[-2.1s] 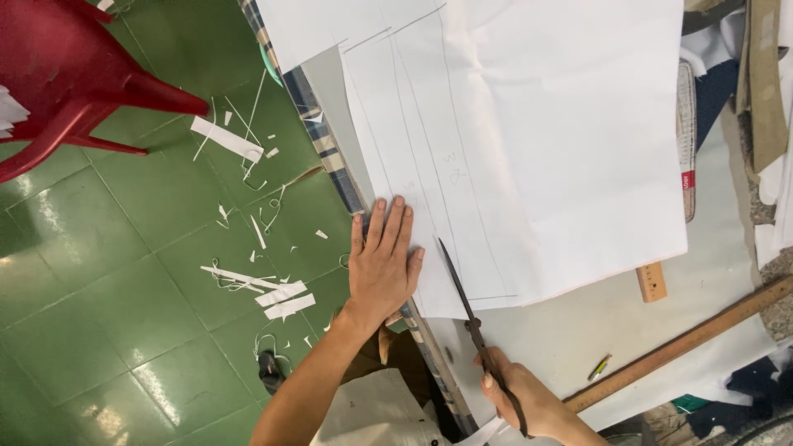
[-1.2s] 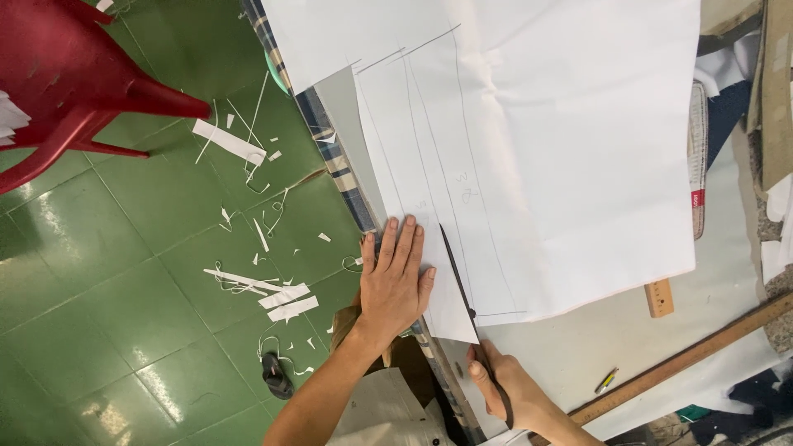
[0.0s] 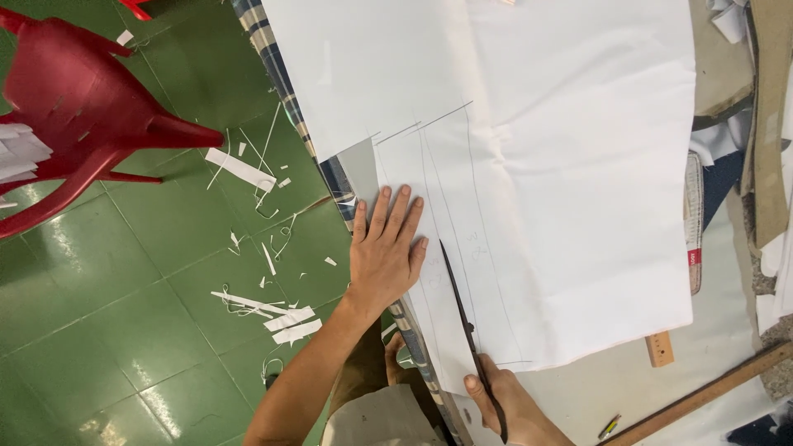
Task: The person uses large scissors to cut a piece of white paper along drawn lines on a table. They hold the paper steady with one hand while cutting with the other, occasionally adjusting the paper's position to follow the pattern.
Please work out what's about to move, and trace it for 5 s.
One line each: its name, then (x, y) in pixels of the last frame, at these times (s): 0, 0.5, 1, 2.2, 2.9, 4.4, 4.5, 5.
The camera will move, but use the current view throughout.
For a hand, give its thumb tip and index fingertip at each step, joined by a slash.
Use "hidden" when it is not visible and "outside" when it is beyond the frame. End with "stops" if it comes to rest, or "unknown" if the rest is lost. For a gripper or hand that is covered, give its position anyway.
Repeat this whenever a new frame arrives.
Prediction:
large dark metal scissors: (468, 328) (458, 302) (460, 300) (459, 288) (446, 262) (434, 233) stops
left hand: (426, 237)/(421, 198) (420, 233)/(416, 199) (421, 195)/(422, 156) (418, 192)/(414, 150) stops
right hand: (462, 373)/(462, 380) (460, 352)/(449, 338) (456, 348)/(455, 361) (453, 335)/(457, 348) (440, 305)/(438, 307) (420, 276)/(423, 289) (422, 274)/(423, 289) (425, 273)/(429, 292)

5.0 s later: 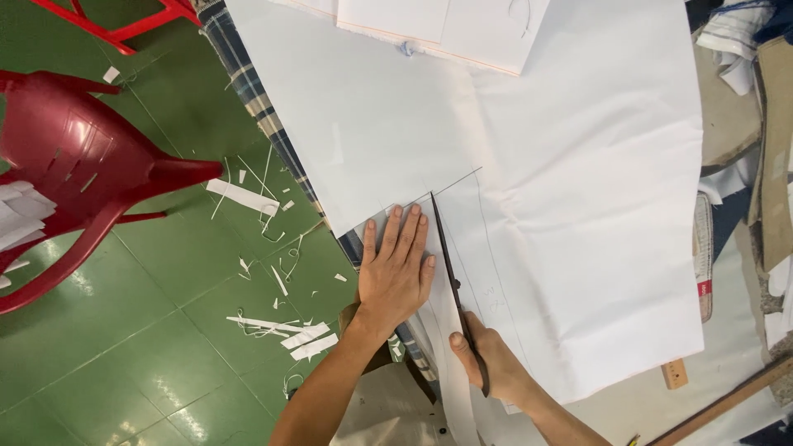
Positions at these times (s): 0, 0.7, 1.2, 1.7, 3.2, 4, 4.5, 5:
large dark metal scissors: (455, 285) (554, 332) (569, 325) (591, 360) (582, 365) outside outside outside
wide curved white paper strip: (440, 320) (449, 313) (445, 304) (427, 338) (479, 313) (456, 301) (456, 294) (459, 292)
left hand: (434, 256)/(426, 215) (473, 352)/(473, 336) (473, 358)/(476, 344) (457, 390)/(448, 362) outside (478, 412)/(471, 375) (472, 404)/(469, 373) (472, 404)/(470, 374)
right hand: (452, 334)/(455, 344) (547, 364)/(584, 338) (550, 360)/(586, 347) (539, 376)/(567, 380) (547, 395)/(563, 392) outside outside outside

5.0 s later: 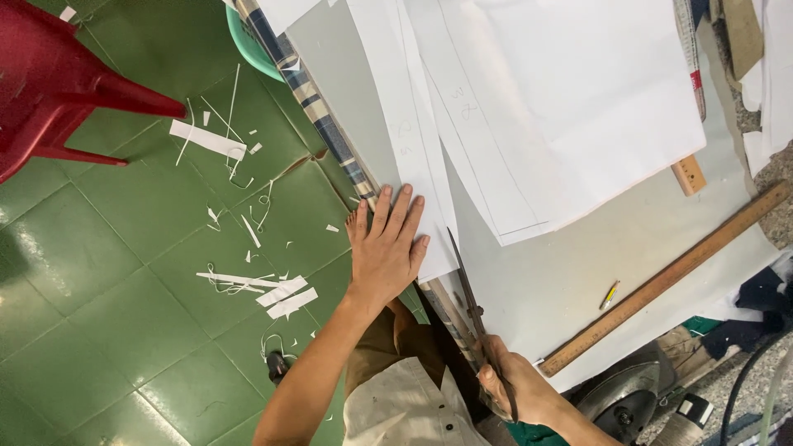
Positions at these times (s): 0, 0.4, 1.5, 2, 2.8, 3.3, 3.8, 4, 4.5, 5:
large dark metal scissors: (476, 312) (474, 312) (465, 284) (465, 285) (467, 284) (468, 283) (455, 247) (452, 246) (449, 231) (441, 221)
wide curved white paper strip: (411, 130) (410, 130) (416, 136) (415, 133) (421, 186) (418, 183) (416, 182) (415, 182) (418, 188) (414, 172)
left hand: (428, 234)/(422, 197) (427, 235)/(421, 198) (421, 194)/(412, 149) (420, 195)/(412, 150) (422, 200)/(409, 146) (419, 195)/(409, 145) (414, 189)/(406, 144) (414, 189)/(406, 144) (413, 188)/(405, 144) (393, 123)/(388, 79)
right hand: (480, 368)/(470, 355) (478, 364)/(472, 358) (470, 335)/(458, 327) (465, 333)/(462, 340) (473, 334)/(467, 323) (469, 328)/(475, 341) (454, 293)/(453, 297) (453, 291)/(449, 296) (453, 278)/(448, 288) (443, 262)/(439, 274)

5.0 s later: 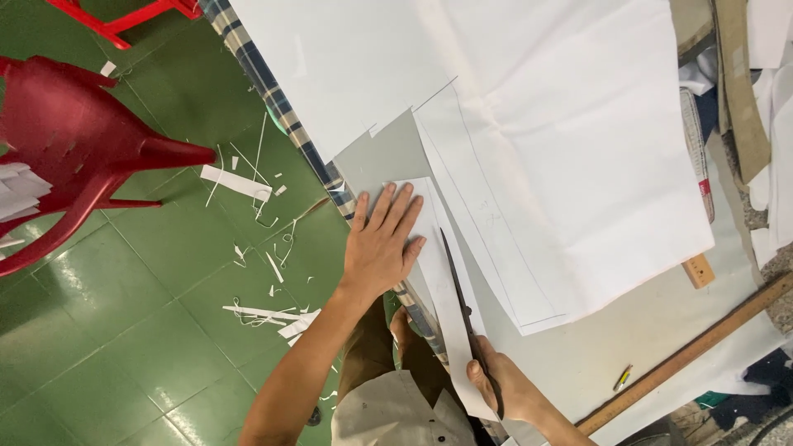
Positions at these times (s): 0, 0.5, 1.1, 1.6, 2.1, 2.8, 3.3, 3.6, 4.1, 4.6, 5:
large dark metal scissors: (466, 312) (463, 304) (456, 279) (456, 273) (488, 262) (649, 331) (525, 349) (499, 361) (586, 342) (622, 333) (631, 340)
wide curved white paper strip: (446, 295) (443, 295) (436, 282) (436, 281) (448, 275) (479, 267) (479, 267) (460, 263) (470, 273) (435, 259) (338, 204)
thin tapered white paper offcut: hidden hidden (456, 277) (456, 277) (456, 277) (456, 277) (456, 277) (456, 277) (456, 277) (456, 277) (418, 255)
left hand: (425, 236)/(421, 196) (425, 237)/(421, 196) (425, 236)/(417, 194) (424, 236)/(416, 194) (421, 220)/(411, 176) (540, 184)/(560, 109) (501, 192)/(545, 150) (405, 277)/(446, 254) (428, 264)/(450, 217) (418, 245)/(420, 230) (324, 187)/(321, 191)
right hand: (469, 360)/(463, 359) (460, 351)/(465, 360) (454, 327)/(451, 323) (454, 321)/(455, 326) (476, 315)/(474, 307) (600, 341)/(609, 346) (476, 340)/(487, 353) (455, 351)/(465, 363) (540, 342)/(567, 351) (566, 349)/(596, 345) (401, 297)/(447, 287)

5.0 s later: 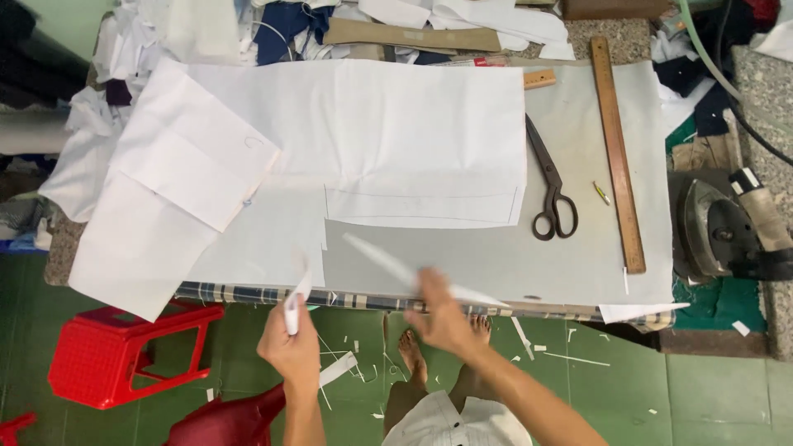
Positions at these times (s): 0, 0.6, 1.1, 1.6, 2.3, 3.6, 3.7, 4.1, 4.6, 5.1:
wide curved white paper strip: (296, 297) (432, 262) (417, 257) stops
thin tapered white paper offcut: (419, 279) (395, 328) stops
left hand: (301, 301)/(300, 304) (391, 267)/(399, 262) (403, 287)/(411, 266) (429, 295)/(427, 268) (447, 292)/(439, 269) (443, 269)/(421, 255) (443, 269)/(420, 255) (447, 268)/(424, 254) (444, 271)/(423, 257) (435, 275)/(417, 260)
right hand: (411, 307)/(424, 274) (469, 268)/(459, 264) (428, 303)/(438, 269) (464, 302)/(472, 266) (480, 308)/(461, 271) (486, 289)/(461, 267) (486, 288)/(461, 267) (486, 286)/(463, 264) (489, 287)/(466, 262) (485, 288)/(460, 270)

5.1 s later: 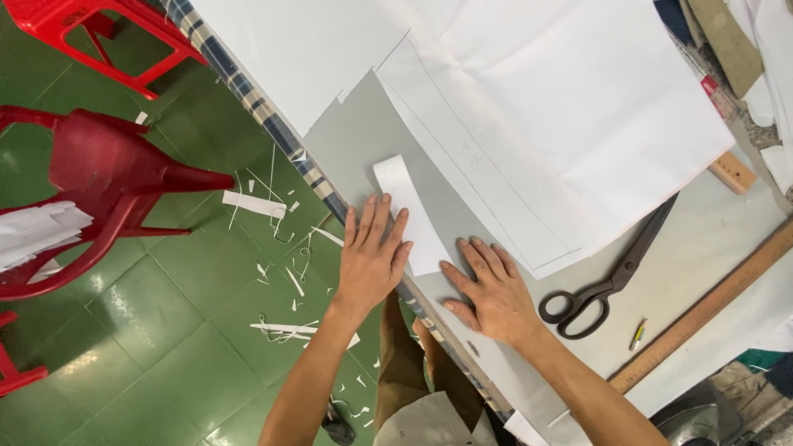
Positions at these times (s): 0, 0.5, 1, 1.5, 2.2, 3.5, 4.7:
large dark metal scissors: (624, 269) (624, 269) (624, 269) (624, 269) (624, 269) (624, 269) (519, 360)
left hand: (413, 242)/(412, 211) (422, 249)/(420, 216) (426, 255)/(425, 218) (424, 251)/(423, 215) stops
right hand: (442, 302)/(439, 262) (442, 301)/(437, 263) (441, 302)/(439, 264) (442, 301)/(442, 261) (443, 300)/(444, 262) (472, 296)/(469, 267) (536, 414)/(522, 400)

